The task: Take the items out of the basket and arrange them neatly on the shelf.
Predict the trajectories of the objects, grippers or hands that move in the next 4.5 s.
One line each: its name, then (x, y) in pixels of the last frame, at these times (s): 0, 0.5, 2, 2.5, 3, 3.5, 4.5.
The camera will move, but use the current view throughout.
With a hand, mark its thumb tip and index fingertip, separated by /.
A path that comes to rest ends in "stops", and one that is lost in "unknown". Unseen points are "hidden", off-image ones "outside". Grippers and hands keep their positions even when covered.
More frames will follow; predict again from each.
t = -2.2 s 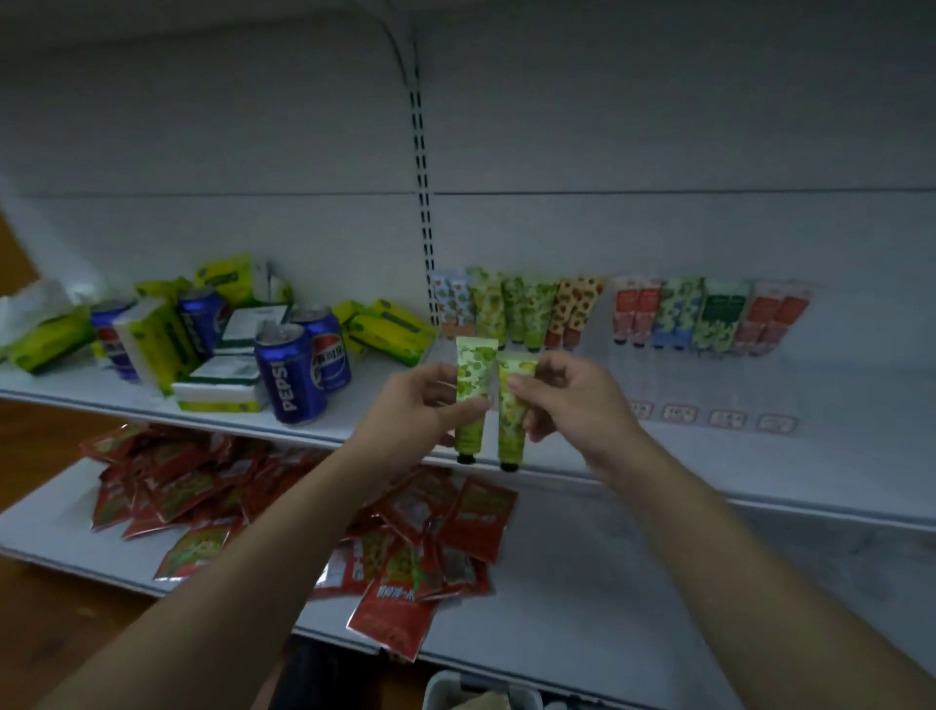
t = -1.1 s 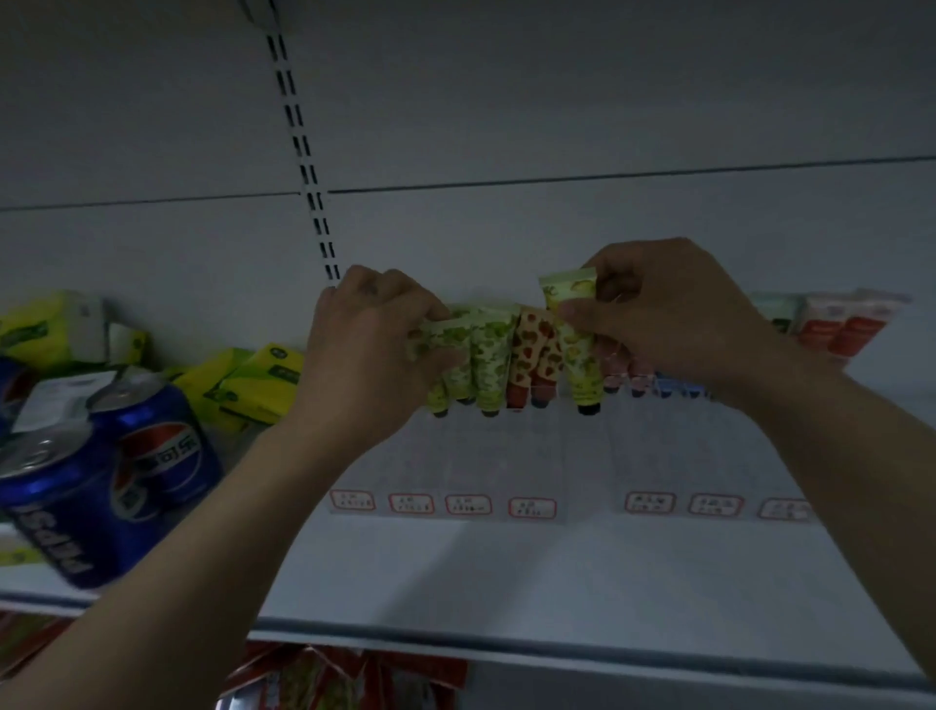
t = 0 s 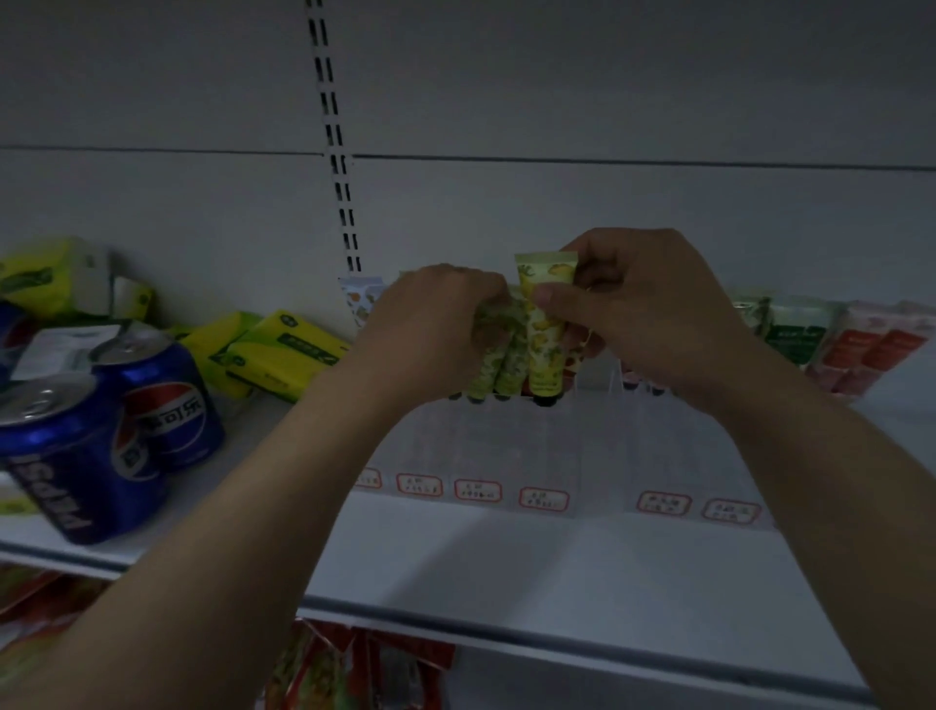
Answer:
yellow-green hand cream tube: hidden hidden (419, 339) (414, 343) (413, 342) (406, 362) (406, 362)
yellow-green hand cream tube: (546, 326) (468, 294) (448, 346) (449, 345) (447, 345) (440, 367) (440, 367)
left hand: (499, 313)/(500, 297) (493, 304)/(490, 233) (414, 318)/(411, 291) (403, 336)/(402, 319) (412, 334)/(404, 275) (381, 668)/(382, 548) outside
right hand: (535, 283)/(543, 283) (463, 263)/(466, 256) (458, 309)/(465, 307) (455, 307)/(462, 300) (454, 330)/(454, 264) (383, 680)/(391, 509) outside

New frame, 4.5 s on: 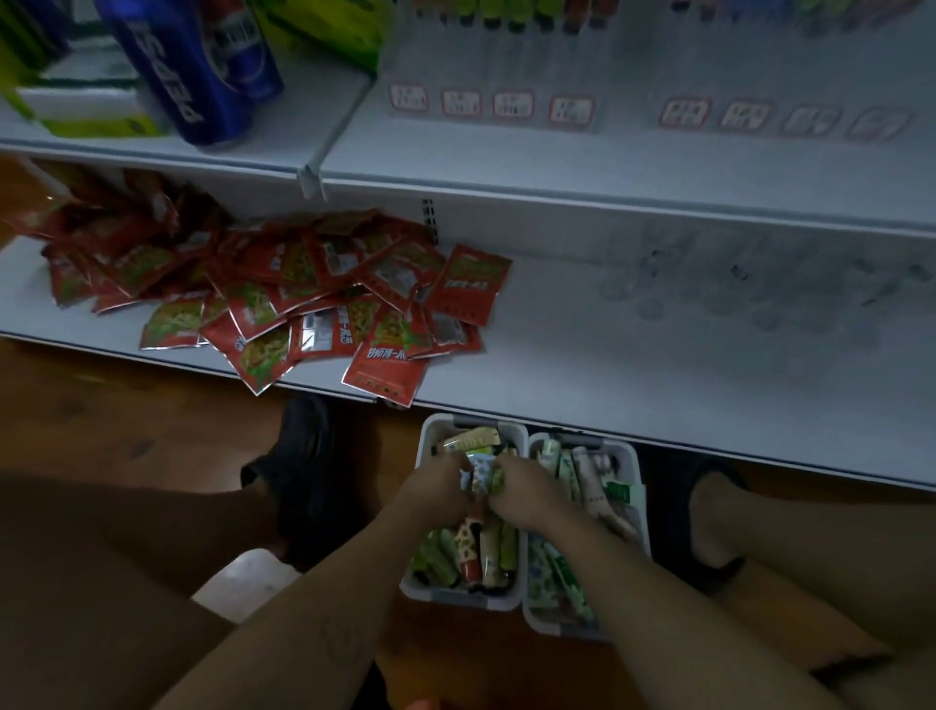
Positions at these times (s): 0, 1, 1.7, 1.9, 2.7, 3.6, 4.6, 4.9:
pale blue and orange tube: (468, 471) (458, 471) (438, 296) (430, 210) outside outside outside outside
pale blue and orange tube: (484, 471) (478, 467) (471, 299) (468, 219) outside outside stops
left hand: (473, 496)/(467, 466) (481, 479)/(469, 491) (454, 299)/(436, 319) (453, 204)/(433, 189) outside outside outside outside
right hand: (485, 492)/(487, 479) (479, 492)/(482, 478) (443, 298)/(447, 314) (428, 219)/(437, 221) outside outside outside outside

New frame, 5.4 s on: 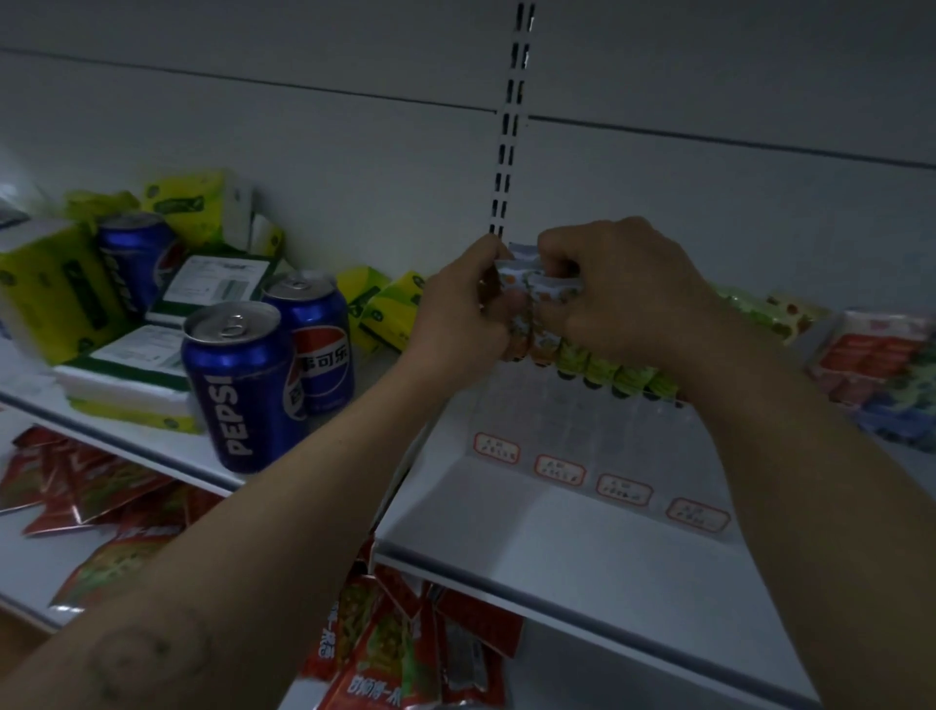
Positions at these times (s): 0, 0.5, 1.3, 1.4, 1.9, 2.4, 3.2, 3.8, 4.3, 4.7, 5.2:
left hand: (514, 287)/(509, 287) (522, 282)/(532, 276) (515, 294)/(521, 292) (516, 297)/(524, 289) (520, 296)/(534, 287) (540, 404)/(532, 292) outside outside outside outside outside
right hand: (537, 295)/(573, 294) (545, 308)/(582, 293) (541, 305)/(574, 302) (542, 305)/(576, 301) (537, 309)/(569, 304) (610, 457)/(658, 323) outside outside outside outside outside

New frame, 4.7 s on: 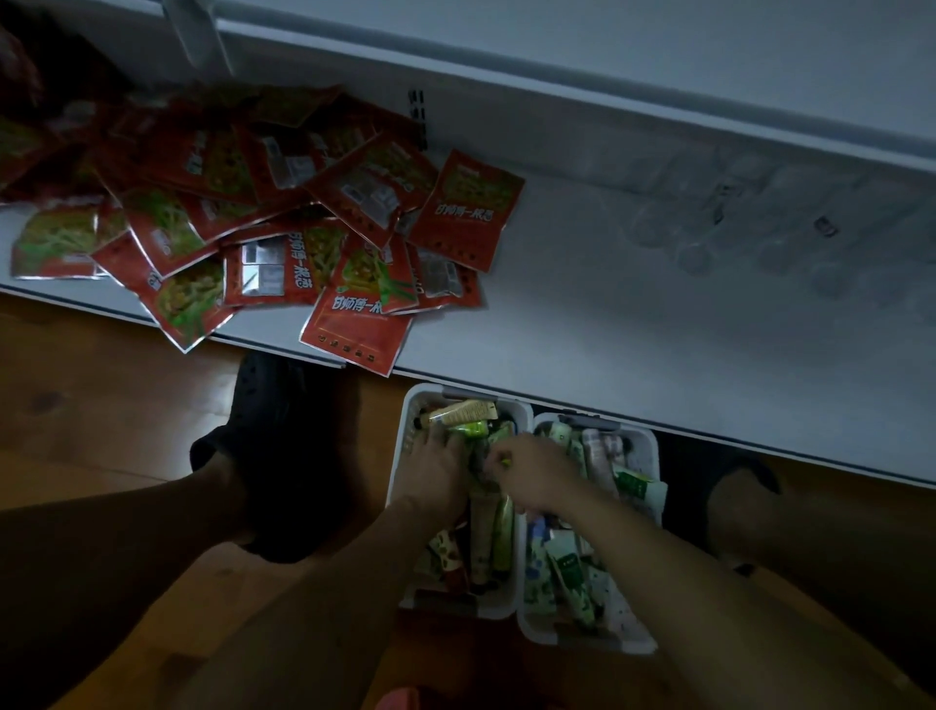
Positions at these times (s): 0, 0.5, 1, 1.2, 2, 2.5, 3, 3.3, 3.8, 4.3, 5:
green leaf-patterned tube: hidden hidden hidden (476, 403) (393, 111) outside outside outside outside outside outside
green leaf-patterned tube: (497, 447) (515, 419) (524, 420) (525, 397) (521, 55) outside outside outside outside outside outside
left hand: (459, 481)/(463, 437) (467, 463)/(464, 425) (481, 446)/(470, 417) (493, 413)/(472, 403) outside/(370, 62) unknown
right hand: (493, 458)/(484, 469) (536, 458)/(529, 448) (551, 473)/(549, 462) (543, 458)/(546, 451) (538, 86)/(524, 96) unknown

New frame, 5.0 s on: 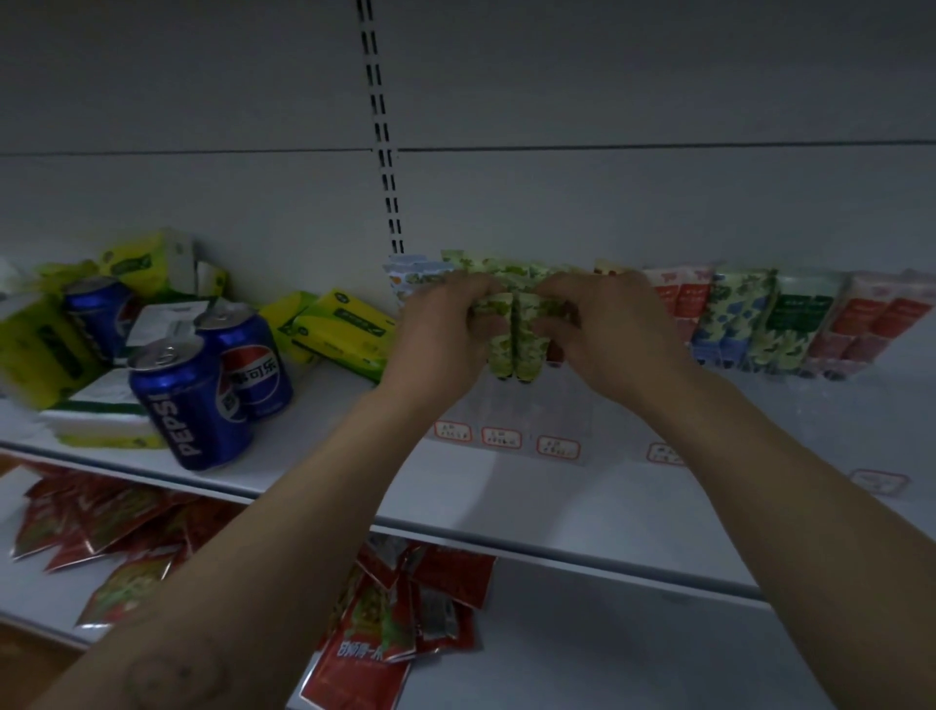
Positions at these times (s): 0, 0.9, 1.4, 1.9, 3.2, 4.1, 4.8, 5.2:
green leaf-patterned tube: (497, 334) (498, 332) (496, 340) (497, 338) (500, 363) stops
green leaf-patterned tube: (534, 335) (533, 338) (533, 340) (533, 338) (525, 370) stops
left hand: (495, 309)/(499, 290) (499, 306)/(501, 295) (492, 313)/(494, 307) (488, 331)/(485, 280) outside outside outside outside
right hand: (536, 308)/(531, 283) (537, 311)/(539, 296) (537, 313)/(534, 275) (541, 333)/(539, 276) outside outside outside outside

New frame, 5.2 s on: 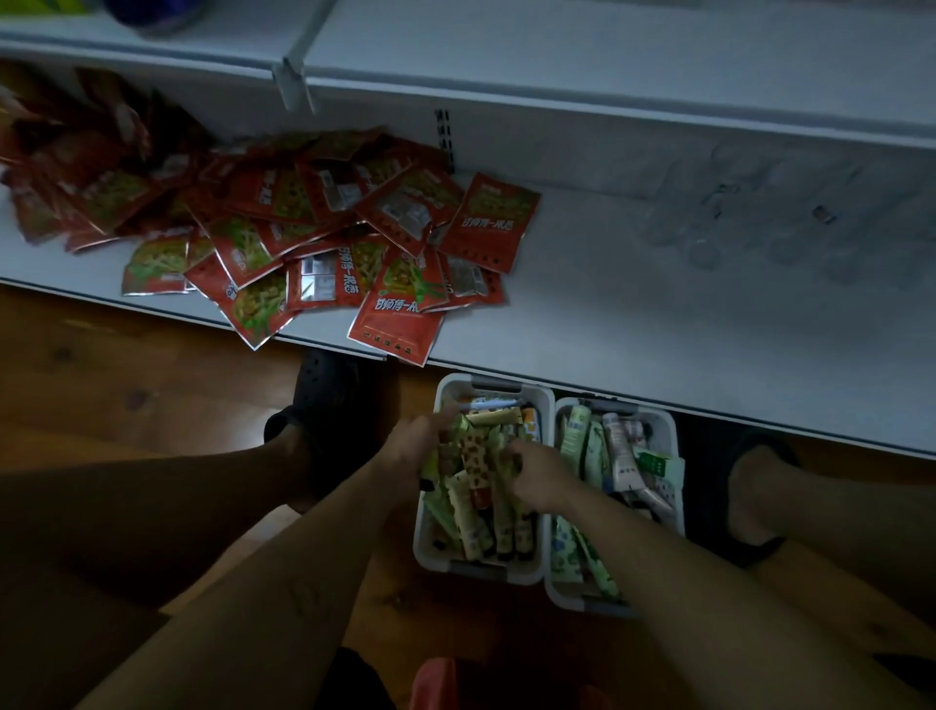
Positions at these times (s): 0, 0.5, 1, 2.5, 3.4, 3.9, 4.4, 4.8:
yellow-green hand cream tube: (434, 454) (450, 430) (466, 334) outside outside outside outside outside
yellow-green hand cream tube: (505, 463) (503, 465) (516, 346) outside outside outside outside outside
left hand: (460, 415)/(459, 432) (446, 382)/(481, 413) (481, 301)/(497, 324) outside outside outside outside outside
right hand: (512, 479)/(497, 452) (511, 471)/(508, 474) (509, 325)/(506, 331) outside outside outside outside outside

